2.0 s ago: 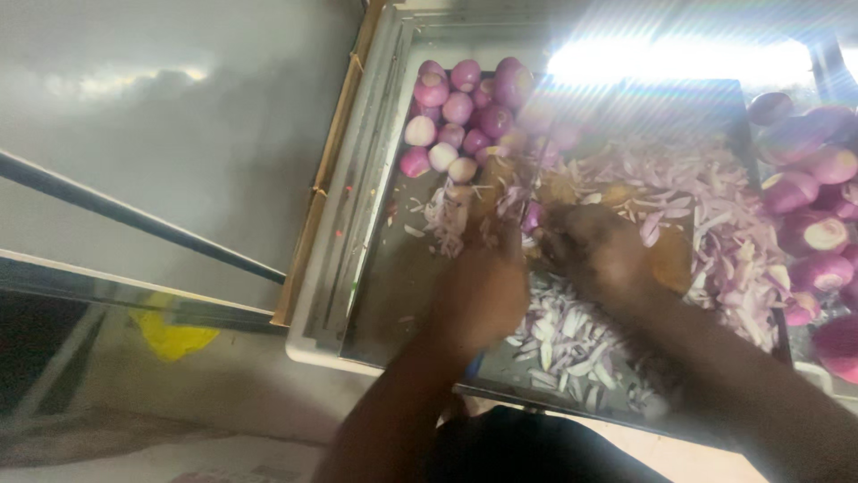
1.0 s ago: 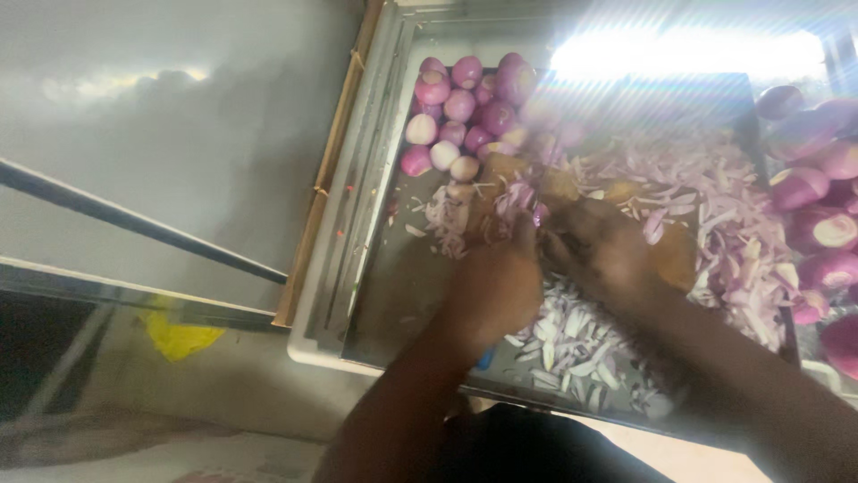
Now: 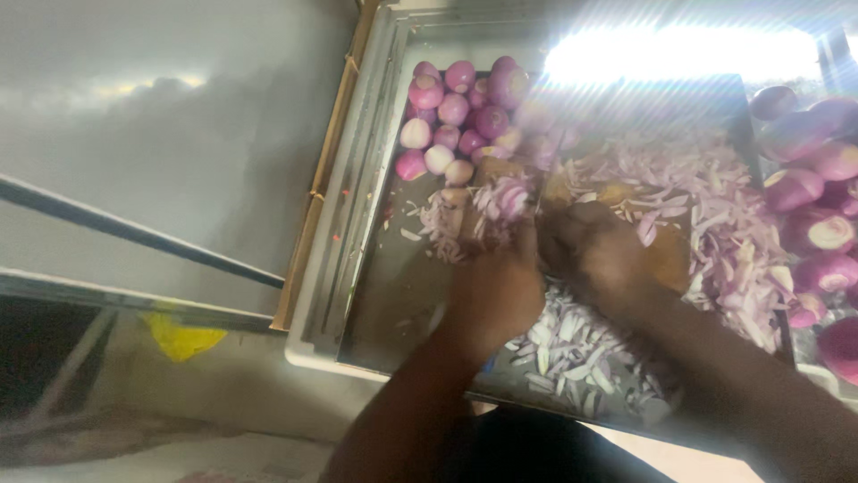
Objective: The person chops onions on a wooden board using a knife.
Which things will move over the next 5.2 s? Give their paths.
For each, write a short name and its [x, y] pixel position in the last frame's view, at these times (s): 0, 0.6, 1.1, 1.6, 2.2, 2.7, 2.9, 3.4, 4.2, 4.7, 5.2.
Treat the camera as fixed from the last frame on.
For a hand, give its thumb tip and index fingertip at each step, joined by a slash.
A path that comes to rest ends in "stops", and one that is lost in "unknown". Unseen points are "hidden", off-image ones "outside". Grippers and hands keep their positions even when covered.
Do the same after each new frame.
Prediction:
long knife with blue handle: [538, 217] [536, 216] [500, 212] [417, 227] [399, 231] [410, 238] [440, 239] [488, 230] [477, 220] [487, 236] [491, 212]
small purple onion: [512, 201] [517, 203] [522, 198] [462, 216] [444, 224] stops
small pale pink peeled onion: [459, 172] [459, 172] [459, 172] [459, 172] [459, 172] [496, 179] [517, 184] [548, 210] [518, 203] stops
left hand: [523, 270]/[522, 215] [523, 256]/[525, 207] [498, 256]/[491, 194] [425, 288]/[409, 252] [414, 298]/[403, 256] [424, 300]/[410, 261] [442, 312]/[429, 260] [480, 300]/[469, 244] [476, 279]/[465, 232] [478, 303]/[468, 301] [493, 255]/[476, 238]
right hand: [547, 246]/[545, 229] [553, 246]/[553, 232] [549, 237]/[553, 222] [472, 200]/[466, 171] [452, 177]/[450, 165] [451, 141]/[450, 142] [499, 210]/[504, 179] [544, 229]/[540, 199] [519, 224]/[529, 192] [508, 219]/[514, 185] [515, 226]/[514, 182]

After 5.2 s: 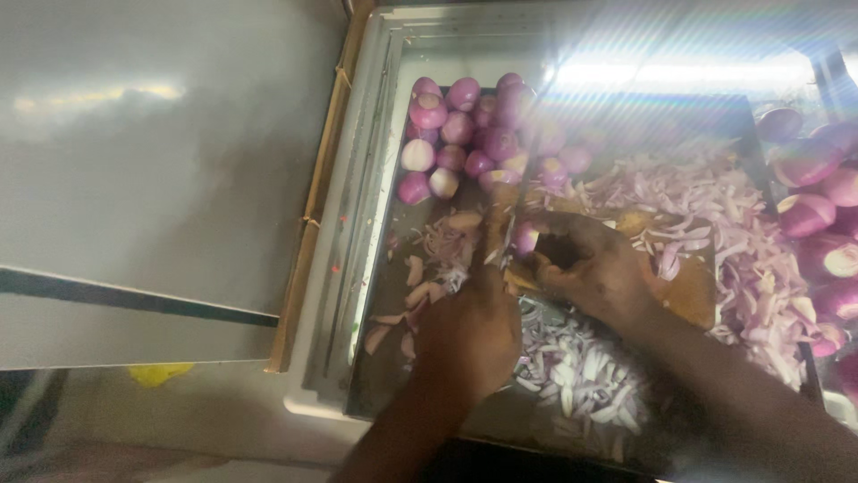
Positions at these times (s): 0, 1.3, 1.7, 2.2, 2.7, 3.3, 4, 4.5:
long knife with blue handle: [507, 251] [508, 262] [513, 253] [513, 255] [515, 258] [513, 256] [505, 273] [505, 262]
small pale pink peeled onion: [527, 239] [525, 241] [527, 238] [522, 238] [527, 238] [525, 238] [522, 241] [510, 234]
left hand: [510, 299]/[490, 278] [504, 320]/[482, 294] [513, 303]/[490, 263] [517, 305]/[497, 283] [518, 296]/[496, 278] [513, 317]/[497, 297] [511, 323]/[489, 315] [509, 315]/[489, 316]
right hand: [533, 266]/[530, 218] [536, 269]/[540, 225] [533, 274]/[534, 232] [532, 264]/[533, 222] [534, 262]/[533, 223] [530, 262]/[531, 227] [527, 273]/[531, 227] [524, 259]/[520, 233]

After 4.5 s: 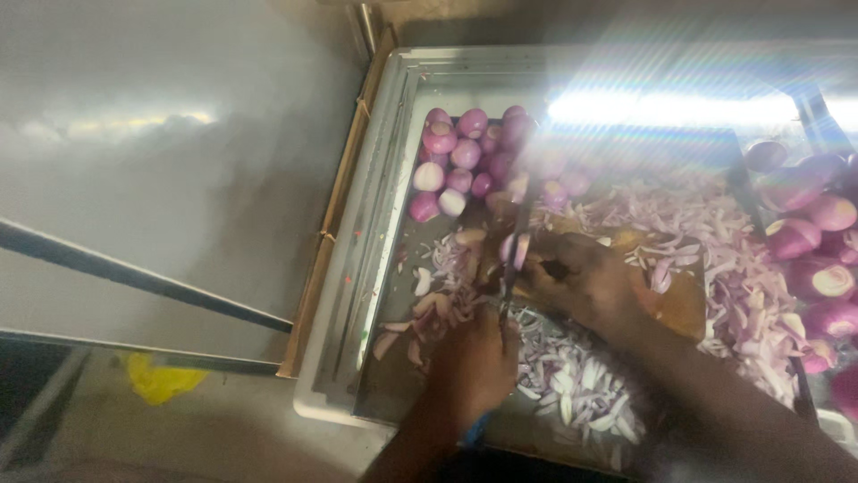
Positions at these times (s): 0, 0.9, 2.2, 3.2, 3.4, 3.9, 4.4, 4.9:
long knife with blue handle: [509, 275] [449, 260] [516, 289] [517, 275] [515, 267] [524, 274] [515, 268] [526, 271]
small pale pink peeled onion: [515, 251] [516, 264] [530, 266] [529, 260] [530, 264] [528, 263] [528, 261] [521, 258]
left hand: [513, 324]/[495, 326] [452, 324]/[448, 294] [509, 361]/[498, 297] [517, 344]/[504, 286] [505, 339]/[494, 286] [515, 336]/[504, 277] [504, 336]/[490, 282] [515, 349]/[505, 280]
right hand: [527, 271]/[523, 248] [505, 278]/[490, 253] [535, 300]/[546, 280] [543, 284]/[543, 268] stops

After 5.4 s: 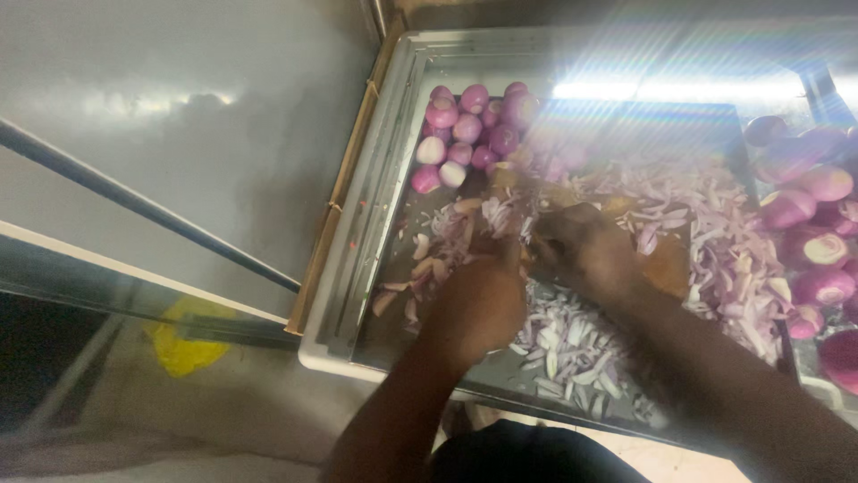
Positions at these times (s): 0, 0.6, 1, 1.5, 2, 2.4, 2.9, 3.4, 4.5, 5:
long knife with blue handle: [519, 228] [516, 230] [509, 229] [511, 213] [438, 221] [437, 221] [392, 203] [391, 206] [447, 213] [483, 209]
small pale pink peeled onion: [507, 217] [505, 217] [498, 216] [501, 205] [465, 232] [444, 240] stops
small white and purple peeled onion: [452, 173] [452, 173] [452, 173] [452, 173] [452, 173] [452, 173] [452, 173] [443, 150] [506, 203] [509, 200]
left hand: [504, 290]/[501, 240] [517, 277]/[507, 242] [503, 266]/[497, 238] [496, 262]/[494, 231] [436, 294]/[420, 256] [429, 298]/[423, 263] [407, 283]/[392, 255] [409, 286]/[391, 258] [449, 277]/[432, 241] [476, 288]/[460, 241]
right hand: [538, 243]/[538, 232] [534, 247]/[533, 230] [532, 244]/[527, 220] [529, 258]/[521, 236] [470, 239]/[474, 188] [459, 199]/[448, 174] [451, 187]/[449, 177] [425, 151]/[430, 148] [495, 216]/[496, 196] [499, 212]/[503, 184]

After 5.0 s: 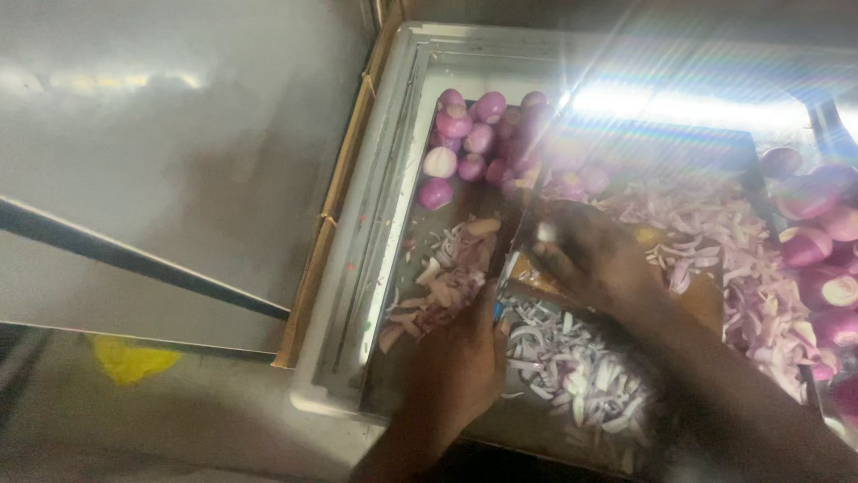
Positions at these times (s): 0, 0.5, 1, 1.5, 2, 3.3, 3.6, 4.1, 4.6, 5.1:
long knife with blue handle: [516, 244] [521, 245] [530, 263] [542, 268] [539, 259] [543, 267] [547, 268] [549, 268] [542, 269] [541, 287]
small white and purple peeled onion: [544, 235] [558, 242] [550, 253] [554, 252] [554, 253] [557, 262] stops
left hand: [505, 335]/[487, 278] [506, 331]/[489, 286] [513, 349]/[503, 289] [522, 355]/[515, 283] [532, 330]/[517, 266] [546, 335]/[520, 292] [550, 338]/[527, 306] [554, 336]/[527, 300] [546, 338]/[520, 305] [545, 363]/[522, 338]
right hand: [536, 250]/[540, 217] [556, 267]/[549, 234] [556, 274]/[558, 230] [558, 273]/[564, 245] stops

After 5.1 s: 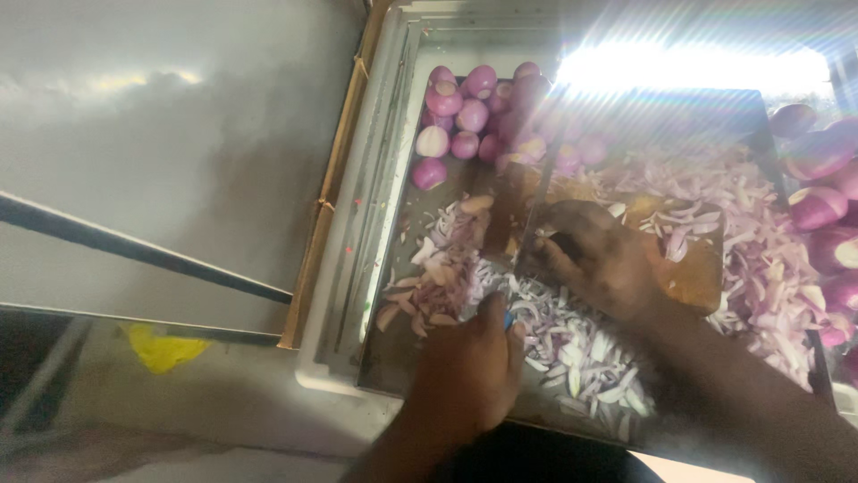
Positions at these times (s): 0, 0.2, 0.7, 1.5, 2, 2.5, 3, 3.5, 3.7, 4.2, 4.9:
long knife with blue handle: [519, 258] [525, 238] [531, 239] [489, 230] [483, 252] [516, 256] [524, 242] [532, 238] [532, 230] [547, 233] [547, 234]
small white and purple peeled onion: [539, 236] [535, 235] [534, 225] [537, 222] [548, 202] [545, 222] [544, 223] [550, 224] [548, 221] [540, 216] [532, 204]
left hand: [521, 333]/[502, 309] [518, 309]/[503, 274] [516, 304]/[507, 266] [491, 316]/[473, 277] [486, 333]/[464, 296] [517, 328]/[496, 297] [510, 320]/[489, 274] [513, 307]/[493, 280] [521, 300]/[508, 297] [530, 285]/[519, 249] [536, 276]/[526, 240]
right hand: [539, 244]/[543, 219] [540, 243]/[544, 216] [540, 244]/[545, 214] [541, 250]/[547, 194] [560, 192]/[543, 211] [556, 248]/[553, 210] [564, 244]/[562, 222] [561, 253]/[565, 228] [564, 250]/[567, 229] [563, 249]/[563, 226] [565, 255]/[569, 241]

